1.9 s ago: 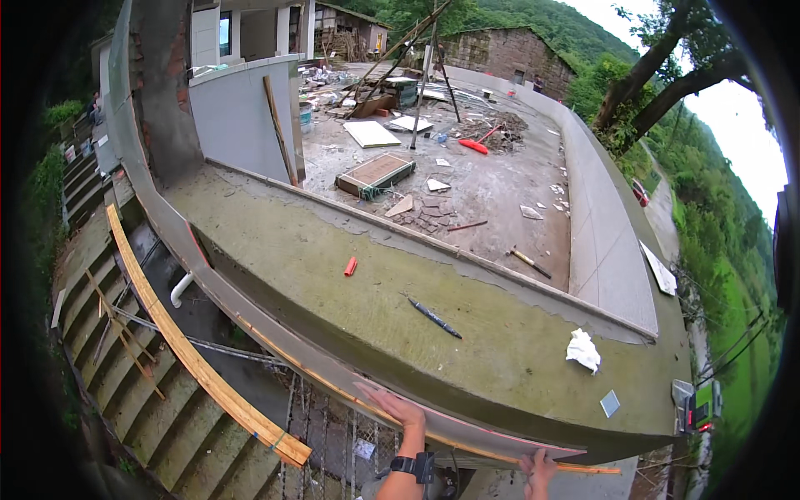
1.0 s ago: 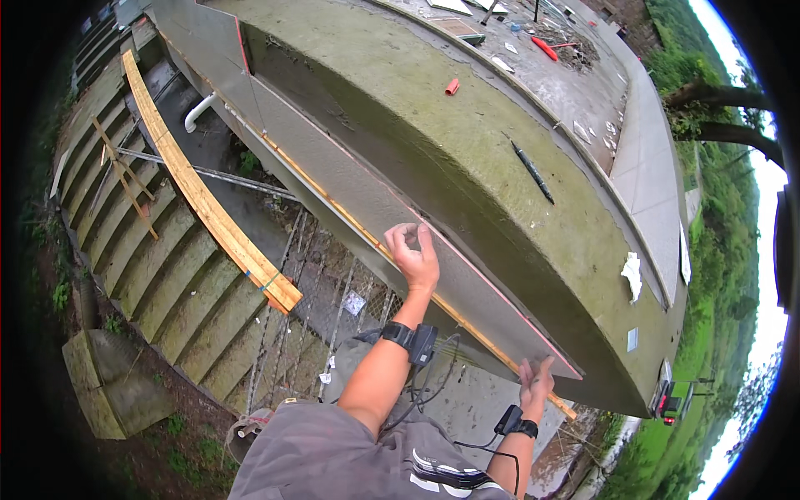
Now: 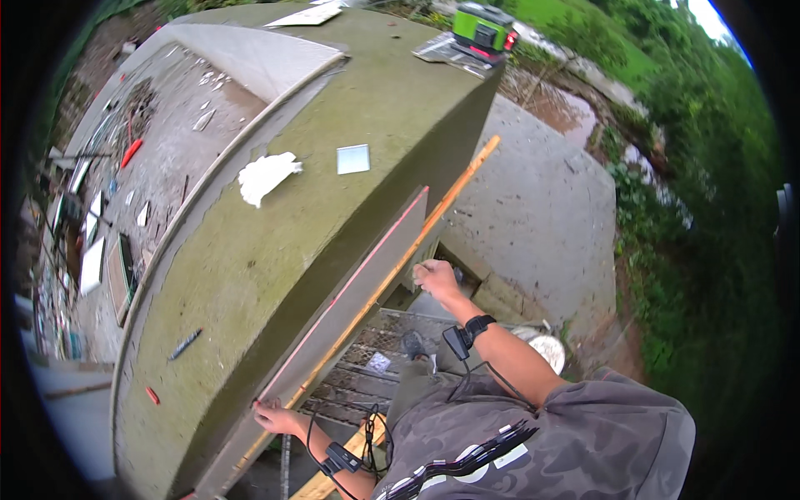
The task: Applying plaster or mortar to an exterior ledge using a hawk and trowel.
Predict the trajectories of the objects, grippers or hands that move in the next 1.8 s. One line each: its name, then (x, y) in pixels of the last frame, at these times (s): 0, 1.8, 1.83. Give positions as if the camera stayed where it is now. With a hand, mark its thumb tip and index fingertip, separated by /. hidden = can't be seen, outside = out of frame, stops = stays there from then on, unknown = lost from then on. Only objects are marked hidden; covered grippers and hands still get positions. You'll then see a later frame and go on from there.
left hand: (254, 402)/(259, 398) (233, 416)/(248, 416) (232, 417)/(248, 421)
right hand: (415, 266)/(414, 272) (365, 292)/(368, 292) (368, 291)/(371, 292)

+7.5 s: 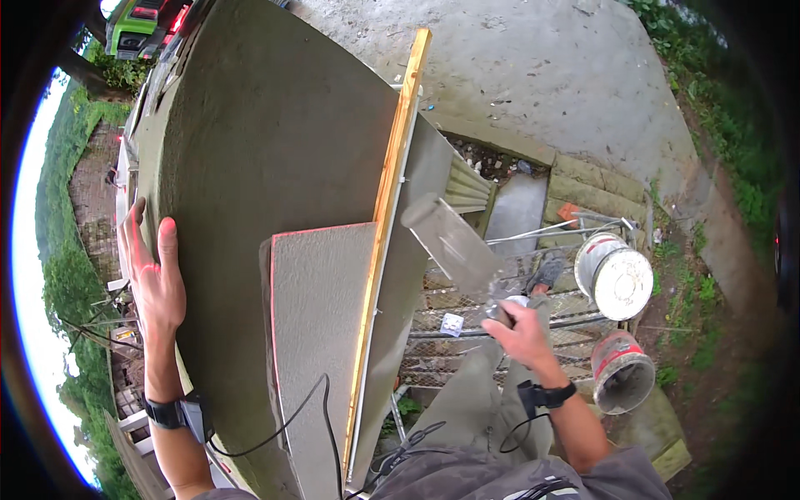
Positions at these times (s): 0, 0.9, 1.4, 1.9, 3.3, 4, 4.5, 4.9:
steel trowel with wooden handle: (472, 266) (411, 271) (425, 238) (400, 260) (450, 194) (578, 64) (667, 41) (643, 4)
left hand: (164, 223)/(139, 200) (156, 232)/(140, 207) (176, 217)/(142, 197) (172, 223)/(143, 200) (175, 219)/(140, 198) (615, 320)/(594, 271) (677, 353)/(660, 320) (707, 427)/(732, 343)
right hand: (491, 325)/(496, 315) (416, 323)/(420, 301) (465, 283)/(465, 273) (402, 322)/(412, 300) (459, 223)/(454, 230) (582, 62)/(576, 75) (617, 41)/(637, 55) outside

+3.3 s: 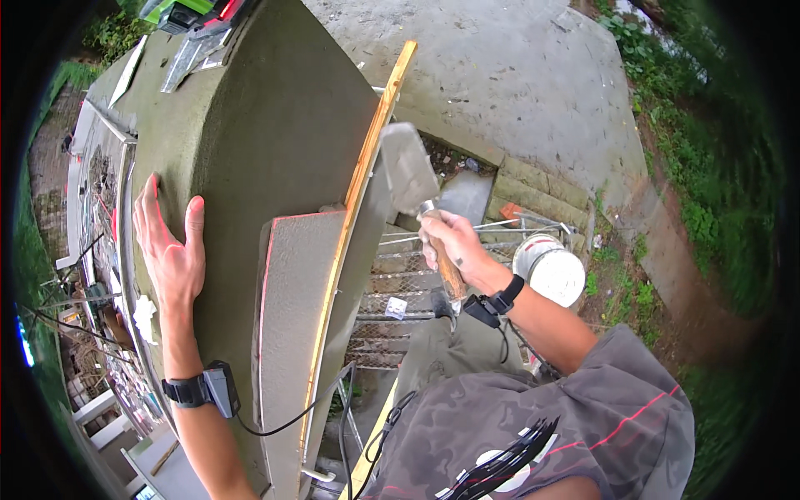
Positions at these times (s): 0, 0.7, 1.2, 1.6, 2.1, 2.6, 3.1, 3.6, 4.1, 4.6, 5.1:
steel trowel with wooden handle: (421, 196) (540, 118) (622, 102) (607, 84) (640, 85) (682, 104) (714, 179) (678, 169) (705, 202) (675, 226) (666, 198)
left hand: (192, 199)/(153, 175) (542, 295)/(528, 263) (588, 320)/(575, 298) (616, 367)/(627, 314) (587, 343)/(612, 341) (558, 367)/(584, 363) (571, 404)/(577, 399) (557, 379)/(571, 381) (588, 341)/(600, 334) (574, 371)/(588, 350) (492, 244)/(504, 247)
right hand: (426, 220)/(421, 224) (544, 117)/(537, 125) (578, 99)/(592, 109) (621, 58)/(621, 61) (666, 63)/(663, 70) (702, 92)/(707, 100) (709, 152)/(702, 159) (705, 163)/(704, 169) (731, 182)/(731, 207) (697, 204)/(685, 245) (674, 211)/(658, 210)

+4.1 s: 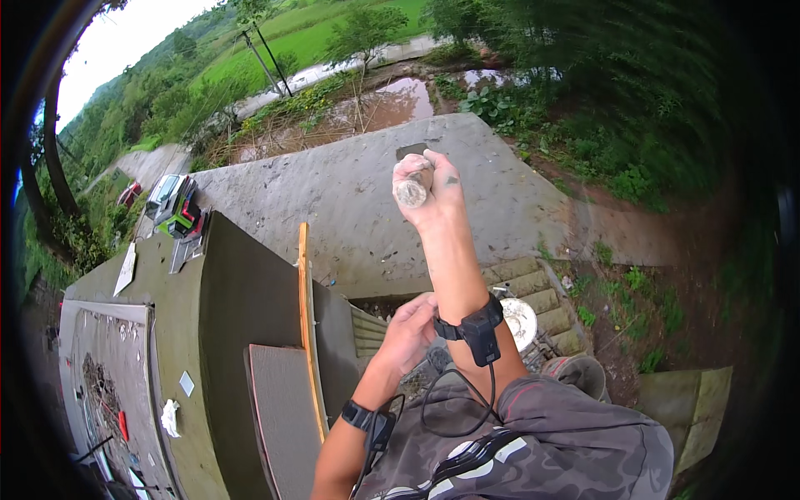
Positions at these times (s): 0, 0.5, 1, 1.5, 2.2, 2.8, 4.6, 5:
steel trowel with wooden handle: (414, 179) (366, 208) (377, 202) (362, 284) (338, 321) (342, 327) (321, 327) (324, 318)
left hand: (436, 303)/(448, 296) (459, 332)/(467, 316) (359, 297)/(371, 297) (199, 463)/(209, 471) (194, 486)/(203, 494) (193, 490)/(209, 495) stops
right hand: (425, 151)/(425, 162) (375, 189)/(377, 208) (385, 202)/(382, 210) (381, 298)/(394, 297) (364, 330)/(368, 322) (369, 332)/(362, 323) (325, 321)/(335, 325) (342, 327)/(353, 328)

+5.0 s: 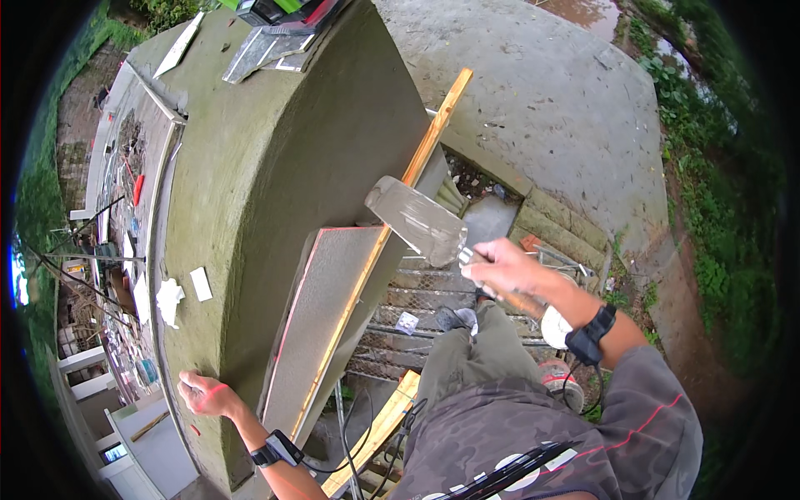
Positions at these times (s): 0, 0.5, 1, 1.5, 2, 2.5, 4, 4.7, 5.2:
steel trowel with wooden handle: (446, 241) (422, 257) (381, 288) (389, 341) (347, 351) (315, 426) (380, 282) (449, 260) (431, 240)
left hand: (182, 375)/(196, 378) (181, 375)/(195, 378) (185, 362)/(194, 367) (194, 386)/(197, 390) (280, 447)/(282, 449) (299, 447)/(304, 450) (179, 375)/(180, 379) (184, 371)/(185, 374) (187, 373)/(189, 376)
right hand: (464, 272)/(473, 279) (431, 314)/(437, 300) (373, 346)/(383, 321) (401, 382)/(406, 375) (365, 376)/(372, 374) (331, 449)/(336, 445) (385, 362)/(392, 325) (467, 307)/(464, 303) (436, 252)/(441, 256)

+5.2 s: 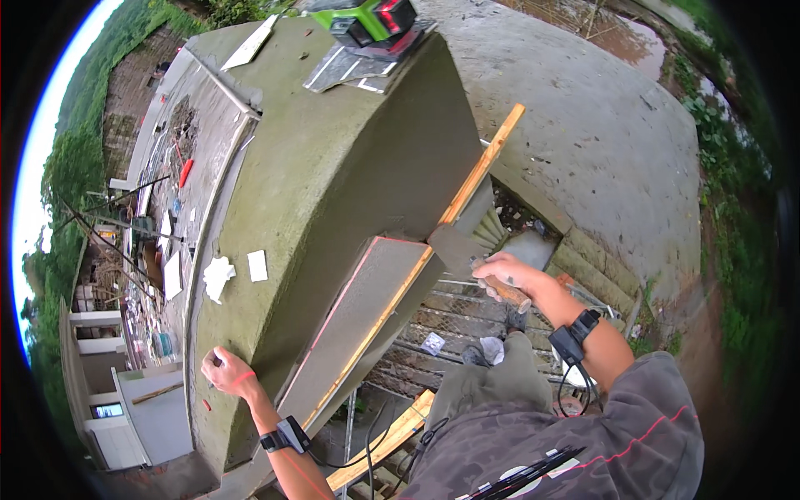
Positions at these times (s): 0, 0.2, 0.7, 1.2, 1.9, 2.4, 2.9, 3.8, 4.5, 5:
steel trowel with wooden handle: (472, 261) (463, 258) (445, 254) (484, 261) (458, 264) (471, 254) (478, 298) (301, 458) (288, 458) (309, 437)
left hand: (216, 349)/(216, 351) (217, 349)/(219, 353) (219, 350)/(222, 352) (218, 350)/(220, 351) (218, 348)/(220, 351) (227, 339)/(227, 342) (226, 401)/(230, 396) (432, 464)/(436, 464) (443, 468)/(443, 472) (425, 455)/(428, 455)
right hand: (476, 273)/(479, 278) (475, 259)/(478, 268) (476, 233)/(467, 263) (531, 280)/(510, 287) (487, 261)/(479, 277) (533, 249)/(511, 255) (529, 368)/(530, 340) (314, 464)/(320, 462) (297, 460)/(303, 459) (322, 440)/(332, 441)

